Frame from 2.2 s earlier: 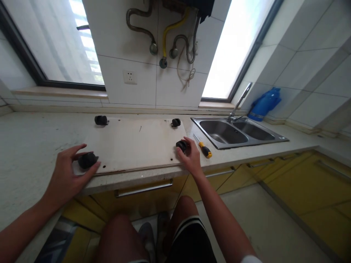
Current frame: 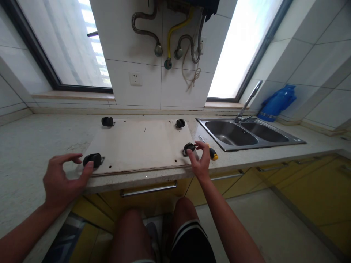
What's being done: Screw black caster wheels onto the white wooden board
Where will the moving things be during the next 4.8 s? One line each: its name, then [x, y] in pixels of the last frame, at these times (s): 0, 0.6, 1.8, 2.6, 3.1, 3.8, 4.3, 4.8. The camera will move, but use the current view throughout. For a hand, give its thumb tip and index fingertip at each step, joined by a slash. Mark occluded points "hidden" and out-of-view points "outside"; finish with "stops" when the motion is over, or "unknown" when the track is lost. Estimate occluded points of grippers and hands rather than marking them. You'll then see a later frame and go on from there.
left hand: [93, 161]/[82, 154] [97, 162]/[94, 151] [98, 160]/[90, 149] unknown
right hand: [190, 149]/[196, 142] [197, 149]/[191, 142] [180, 153]/[185, 145] stops

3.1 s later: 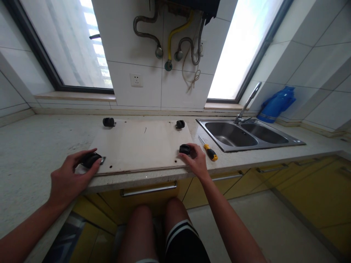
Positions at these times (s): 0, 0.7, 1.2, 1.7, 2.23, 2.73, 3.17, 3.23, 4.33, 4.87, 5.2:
left hand: [100, 159]/[92, 149] [100, 160]/[90, 149] [100, 160]/[91, 149] [99, 159]/[91, 149] [99, 159]/[91, 149] [99, 159]/[93, 150] [119, 120]/[105, 122] [120, 120]/[106, 121] [183, 128]/[181, 123] [181, 124]/[173, 108] [120, 140]/[109, 132]
right hand: [180, 153]/[185, 146] [180, 153]/[185, 146] [180, 153]/[185, 146] [180, 153]/[185, 146] [180, 153]/[185, 146] [180, 153]/[185, 146] [180, 153]/[185, 146] [180, 153]/[185, 146] [177, 153]/[183, 146] [176, 153]/[183, 146] [191, 143]/[192, 139]

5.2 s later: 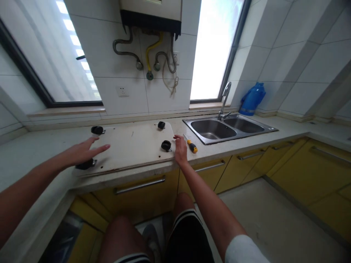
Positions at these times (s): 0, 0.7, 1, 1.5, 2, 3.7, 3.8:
yellow and black screwdriver: [192, 146] [190, 141] [185, 133] [183, 135] stops
left hand: [107, 143]/[98, 138] [74, 154]/[78, 155] [73, 156]/[79, 157] [74, 158]/[80, 157] [76, 159]/[83, 157] [73, 157]/[80, 157] [80, 157]/[82, 156]
right hand: [171, 139]/[173, 136] [187, 139]/[189, 138] [183, 128]/[182, 127] [177, 132]/[178, 130] [178, 131]/[178, 129] [175, 132]/[177, 130] [175, 133]/[177, 130]

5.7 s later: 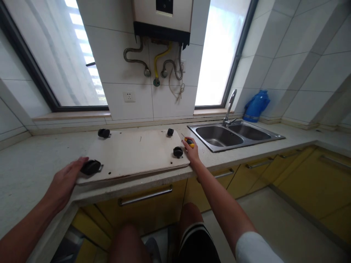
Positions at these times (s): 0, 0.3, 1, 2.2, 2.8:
white wooden board: [139, 153] [141, 149] [150, 154] [151, 153] [160, 146]
yellow and black screwdriver: [189, 142] [192, 143] [205, 142] [202, 180] [195, 164]
black caster wheel: [91, 167] [93, 159] [122, 162] [123, 164] [166, 143]
black caster wheel: [178, 152] [180, 149] [193, 153] [195, 151] [205, 143]
black caster wheel: [104, 133] [107, 130] [118, 130] [117, 132] [128, 126]
black caster wheel: [171, 132] [172, 132] [180, 136] stops
left hand: [88, 157]/[90, 159] [75, 151]/[88, 150] [101, 158]/[105, 151] [101, 177]/[105, 153] [120, 157]/[114, 137]
right hand: [183, 139]/[184, 137] [185, 139]/[185, 138] [199, 142]/[201, 140] [193, 174]/[195, 165] [192, 158]/[188, 150]

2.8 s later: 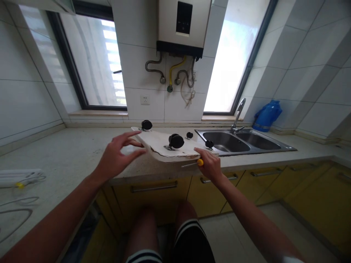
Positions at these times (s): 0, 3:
yellow and black screwdriver: [200, 162] [212, 151]
left hand: [142, 147]/[138, 132] [159, 140]/[157, 134]
right hand: [197, 156]/[194, 150] [205, 146]/[206, 150]

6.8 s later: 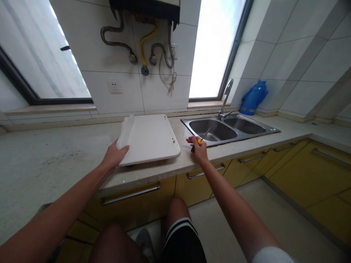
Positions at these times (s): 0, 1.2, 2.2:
white wooden board: [149, 138] [174, 128] [173, 129]
left hand: [129, 146]/[126, 140] [161, 133]/[158, 128] [159, 134]/[156, 128]
right hand: [191, 134]/[188, 138] [198, 137]/[201, 135] [197, 138]/[201, 136]

